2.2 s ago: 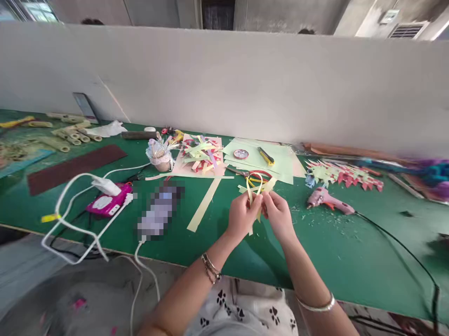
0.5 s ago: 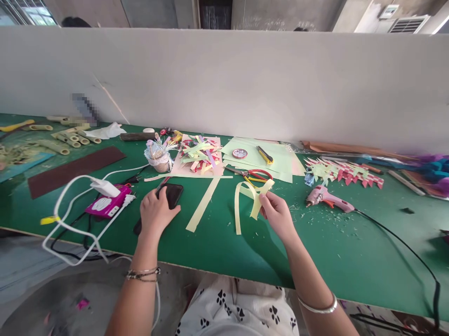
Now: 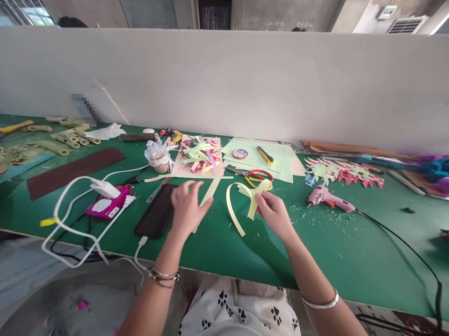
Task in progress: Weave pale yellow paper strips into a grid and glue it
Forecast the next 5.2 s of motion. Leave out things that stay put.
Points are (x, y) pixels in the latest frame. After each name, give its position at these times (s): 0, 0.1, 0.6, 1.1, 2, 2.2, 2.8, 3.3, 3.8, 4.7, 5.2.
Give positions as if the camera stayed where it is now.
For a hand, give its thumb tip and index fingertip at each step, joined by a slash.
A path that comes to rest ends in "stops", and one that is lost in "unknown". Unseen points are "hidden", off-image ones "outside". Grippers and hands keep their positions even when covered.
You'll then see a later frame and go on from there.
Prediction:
pale yellow paper strip, folded: (257, 198) (255, 195) (258, 187) (259, 187) (261, 186) (264, 186) (262, 186) (264, 190) (259, 182) (267, 185) (260, 190)
pale yellow paper strip, narrow: (229, 196) (232, 187) (238, 185) (232, 188) (234, 187) (237, 186) (234, 185) (236, 185) (234, 185) (232, 191) (230, 195)
left hand: (208, 196)/(201, 183) (237, 196)/(235, 196) (254, 193)/(244, 208) (250, 192)/(246, 210) (249, 191)/(242, 206) (251, 193)/(248, 209) (249, 192)/(241, 206) (248, 192)/(241, 206) (250, 191)/(243, 206) (238, 183)/(235, 199) (231, 201)/(228, 198)
right hand: (255, 193)/(263, 209) (252, 192)/(261, 205) (254, 190)/(261, 203) (251, 194)/(257, 208) (254, 191)/(260, 207) (253, 191)/(257, 207) (251, 193)/(257, 207) (250, 194)/(256, 208) (251, 193)/(254, 208) (263, 187)/(265, 203) (255, 193)/(262, 205)

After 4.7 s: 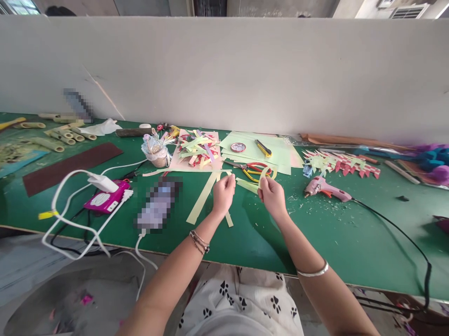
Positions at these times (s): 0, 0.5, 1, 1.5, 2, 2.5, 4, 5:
pale yellow paper strip, folded: (265, 175) (258, 180) (275, 205) (275, 207) (268, 206) (249, 208) (240, 200) (260, 214)
left hand: (236, 174)/(233, 190) (229, 193)/(227, 190) (142, 207)/(137, 200) (150, 216)/(140, 200) (153, 216)/(140, 200) (228, 227)/(217, 188) (242, 183)/(248, 186) (252, 218)/(245, 231)
right hand: (261, 178)/(262, 193) (252, 183)/(260, 195) (272, 208)/(276, 221) (273, 213)/(277, 227) (265, 216)/(274, 230) (249, 234)/(256, 244) (254, 219)/(254, 224) (265, 217)/(259, 197)

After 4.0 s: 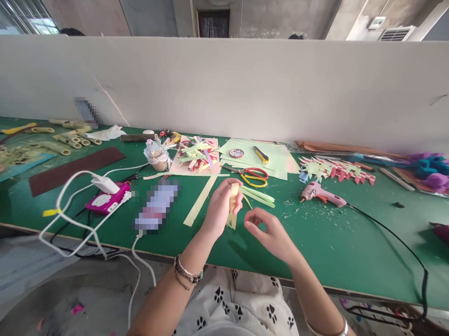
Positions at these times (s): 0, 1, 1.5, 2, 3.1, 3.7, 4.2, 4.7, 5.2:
pale yellow paper strip, folded: (234, 201) (254, 215) (244, 216) (243, 217) (245, 213) (241, 216) (242, 217) (244, 216) (238, 217)
left hand: (236, 184)/(241, 187) (246, 218)/(239, 231) (235, 215)/(233, 223) (229, 209)/(234, 211) (233, 210)/(232, 210) (224, 206)/(226, 209) (234, 214)/(234, 215) (226, 210)/(230, 212) (238, 219)/(240, 212)
right hand: (248, 220)/(248, 225) (258, 218)/(252, 198) (258, 216)/(256, 222) (259, 220)/(256, 225) (259, 219)/(261, 229) (260, 219)/(252, 227) (255, 221)/(252, 229) (262, 221)/(262, 230) (241, 220)/(239, 228)

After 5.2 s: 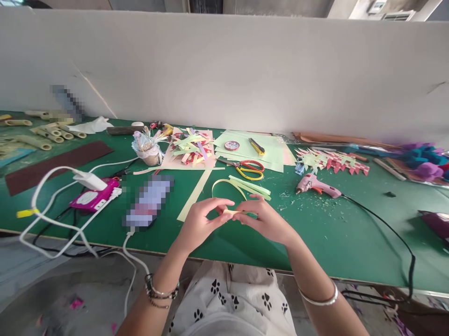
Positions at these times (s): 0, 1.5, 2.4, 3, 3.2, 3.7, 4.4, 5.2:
pale yellow paper strip, folded: (231, 213) (236, 201) (237, 216) (248, 226) (245, 221) stops
pale yellow paper strip, narrow: (219, 181) (219, 181) (219, 181) (219, 181) (219, 181) (219, 181) (222, 177) (251, 181)
left hand: (231, 214)/(234, 207) (209, 200)/(211, 216) (238, 223)/(236, 197) (235, 238)/(233, 256) (227, 233)/(225, 251) (239, 244)/(246, 241) (217, 188)/(215, 179) (247, 181)/(244, 192)
right hand: (234, 216)/(233, 223) (265, 207)/(262, 214) (264, 215)/(251, 216) (268, 218)/(272, 231) (266, 209)/(270, 221) (224, 195)/(228, 178) (222, 176)/(220, 176) (251, 174)/(250, 169)

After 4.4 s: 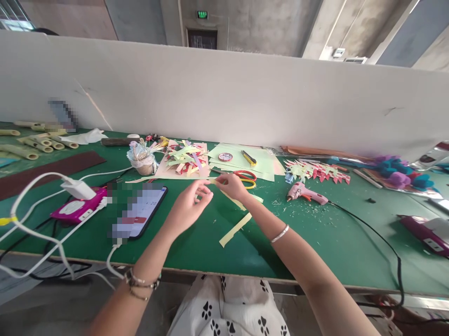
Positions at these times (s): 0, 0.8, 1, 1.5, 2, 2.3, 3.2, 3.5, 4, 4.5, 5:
pale yellow paper strip, narrow: (217, 183) (243, 185) (243, 186) (239, 194) (241, 195) (241, 193) (242, 191) (242, 185) (243, 182) stops
left hand: (212, 193)/(211, 185) (241, 186)/(238, 198) (239, 190)/(237, 201) (236, 195)/(234, 201) (237, 195)/(237, 199) (236, 192)/(235, 197) (230, 186)/(229, 188) (225, 182)/(223, 183) (224, 182)/(222, 182) (224, 181)/(223, 181) (221, 178)/(220, 179)
right hand: (217, 184)/(215, 184) (245, 180)/(244, 176) (246, 181)/(245, 177) (244, 197)/(243, 204) (246, 197)/(244, 203) (247, 196)/(247, 206) (253, 197)/(250, 194) (260, 187)/(257, 186) (264, 182)/(263, 183) (266, 179)/(265, 181) (266, 179)/(264, 181)

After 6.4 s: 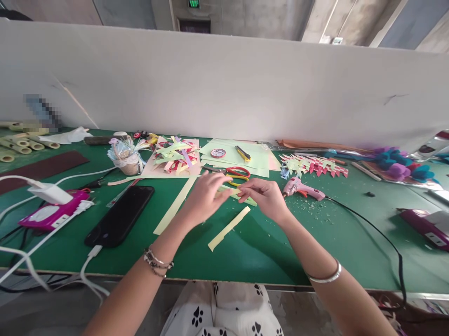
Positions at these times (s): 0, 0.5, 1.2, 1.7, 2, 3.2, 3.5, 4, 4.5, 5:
pale yellow paper strip, folded: (229, 228) (229, 228) (229, 228) (216, 221) (218, 201) (226, 202) stops
pale yellow paper strip, narrow: (234, 192) (235, 213) (222, 213) (213, 209) (215, 194) (224, 196) stops
long pale yellow paper strip: (175, 204) (175, 204) (175, 204) (167, 228) (171, 226) (191, 231) (232, 218) (234, 229) (238, 225) (235, 223)
left hand: (231, 189)/(233, 181) (217, 219)/(212, 238) (169, 250)/(173, 223) (147, 285)/(165, 267) (130, 258)/(149, 250) (161, 236)/(165, 231) (175, 217)/(191, 211) (201, 238)/(205, 242) (202, 237)/(200, 243) (200, 233)/(198, 240)
right hand: (240, 188)/(238, 193) (254, 204)/(254, 210) (242, 208)/(239, 198) (221, 218)/(213, 213) (226, 200)/(217, 194) (208, 249)/(211, 245) (242, 222)/(238, 228) (229, 247)/(224, 237) (216, 240)/(214, 240) (214, 231)/(220, 237)

